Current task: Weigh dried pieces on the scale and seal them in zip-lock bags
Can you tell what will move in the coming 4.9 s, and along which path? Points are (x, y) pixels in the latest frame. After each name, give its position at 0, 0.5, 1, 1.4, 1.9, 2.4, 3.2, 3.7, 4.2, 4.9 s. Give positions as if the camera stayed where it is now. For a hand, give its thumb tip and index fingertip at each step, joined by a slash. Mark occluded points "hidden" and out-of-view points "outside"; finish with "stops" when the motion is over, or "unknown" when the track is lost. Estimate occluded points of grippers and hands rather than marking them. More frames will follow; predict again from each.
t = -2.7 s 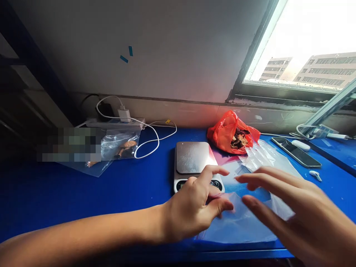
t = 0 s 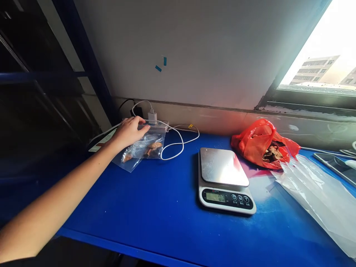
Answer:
clear zip-lock bag: (149, 144) (149, 144) (145, 148) (179, 190) (196, 217) (192, 224) (194, 233) (205, 248) (183, 210) (220, 161)
left hand: (149, 127)/(146, 124) (150, 133)/(148, 127) (146, 138)/(144, 134) (179, 162)/(191, 158) (203, 180)/(213, 176) (200, 192)/(209, 192) (208, 206)/(213, 208) (215, 222)/(214, 227) (191, 170)/(194, 170) (179, 143)/(173, 140)

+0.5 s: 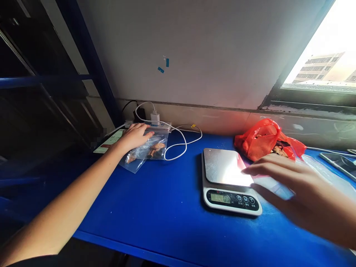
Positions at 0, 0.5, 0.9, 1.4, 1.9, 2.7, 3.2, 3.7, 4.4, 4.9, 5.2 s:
clear zip-lock bag: (152, 145) (149, 150) (186, 192) (204, 219) (199, 226) (201, 235) (213, 251) (190, 212) (228, 163) (353, 164) (321, 144)
left hand: (154, 135)/(151, 128) (150, 139)/(148, 136) (184, 163)/(196, 159) (208, 182)/(218, 177) (205, 193)/(214, 194) (214, 208)/(219, 210) (221, 224)/(221, 230) (196, 171)/(199, 171) (184, 145)/(178, 142) (199, 165)/(198, 152) (198, 160)/(197, 148)
right hand: (255, 189)/(251, 182) (211, 231)/(216, 241) (233, 203)/(225, 194) (224, 194)/(223, 199) (218, 201)/(218, 209) (219, 207)/(228, 221) unknown

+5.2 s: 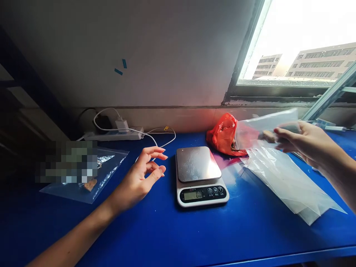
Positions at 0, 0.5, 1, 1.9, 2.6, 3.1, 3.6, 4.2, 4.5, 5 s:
clear zip-lock bag: (266, 130) (246, 116) (293, 100) (270, 102) (178, 169) (180, 177) (168, 197) (182, 254) (183, 254) (198, 228)
left hand: (165, 166)/(164, 153) (166, 171)/(165, 157) (170, 177)/(174, 169) (172, 190)/(180, 190) (159, 166)/(162, 167) (159, 172)/(163, 173) (155, 166)/(164, 172) (178, 202)/(179, 204) (180, 208)/(180, 209) (165, 184)/(165, 190)
right hand: (271, 130)/(275, 133) (261, 103)/(261, 102) (334, 94)/(331, 79) (306, 91)/(294, 89) (235, 144)/(235, 143) (245, 145)/(246, 145) (245, 138)/(247, 138) (187, 202)/(185, 203) (197, 206)/(199, 213) (209, 177)/(209, 180)

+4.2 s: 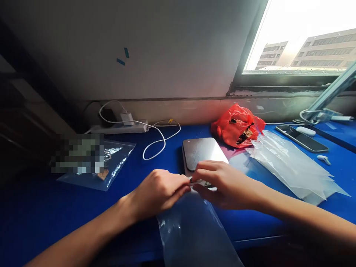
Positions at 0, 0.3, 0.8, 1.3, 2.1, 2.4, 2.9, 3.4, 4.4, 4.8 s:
clear zip-lock bag: (195, 230) (196, 231) (209, 207) (213, 235) (191, 194) (181, 159) (291, 135) (292, 163) stops
clear zip-lock bag: (99, 163) (99, 163) (99, 163) (99, 163) (99, 163) (99, 163) (99, 163) (99, 163) (101, 156) (181, 185)
left hand: (189, 186)/(189, 188) (191, 190)/(191, 192) (176, 169)/(176, 176) (194, 187)/(187, 194) (160, 160)/(163, 164) (146, 150)/(148, 154) (131, 153)/(134, 143) (132, 158)/(130, 150) (102, 133)/(104, 126) (181, 158)/(187, 155)
right hand: (198, 186)/(195, 187) (207, 189)/(209, 195) (218, 163)/(218, 165) (199, 190)/(200, 196) (220, 156)/(219, 162) (224, 148)/(221, 142) (286, 125)/(296, 124) (291, 110)/(301, 106) (213, 173)/(209, 170) (201, 171)/(199, 173)

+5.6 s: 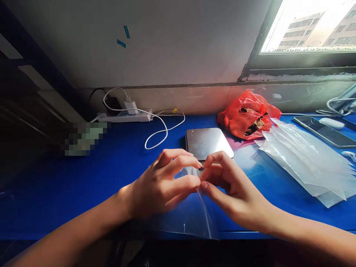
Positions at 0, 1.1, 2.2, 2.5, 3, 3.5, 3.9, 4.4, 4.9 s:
clear zip-lock bag: (184, 208) (164, 189) (304, 107) (329, 92) (299, 93) (247, 85) (253, 84) (254, 76) (224, 103)
red plastic bag of dried pieces: (248, 116) (248, 116) (250, 114) (250, 113) (243, 107) (242, 110) (241, 111) (244, 113) (244, 113)
left hand: (195, 183)/(197, 186) (169, 148)/(171, 151) (266, 116)/(271, 97) (248, 108)/(249, 99) (229, 94)/(231, 88) (222, 90)/(219, 95) (216, 101)/(215, 105) (207, 99)/(207, 99) (191, 120)/(187, 129)

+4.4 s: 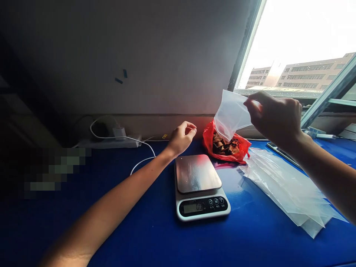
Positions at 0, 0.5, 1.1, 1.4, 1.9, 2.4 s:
clear zip-lock bag: (231, 115) (209, 142) (200, 179) (212, 207) (198, 248) (199, 247)
left hand: (196, 131)/(196, 131) (182, 156)/(178, 163) (162, 173)/(160, 179) (161, 179)/(167, 182) (169, 191)/(177, 194) (177, 199)/(182, 191)
right hand: (251, 101)/(252, 101) (234, 159)/(239, 162) (239, 179)/(227, 169) (298, 213)/(233, 226) (211, 194)/(220, 209) (213, 196)/(219, 208)

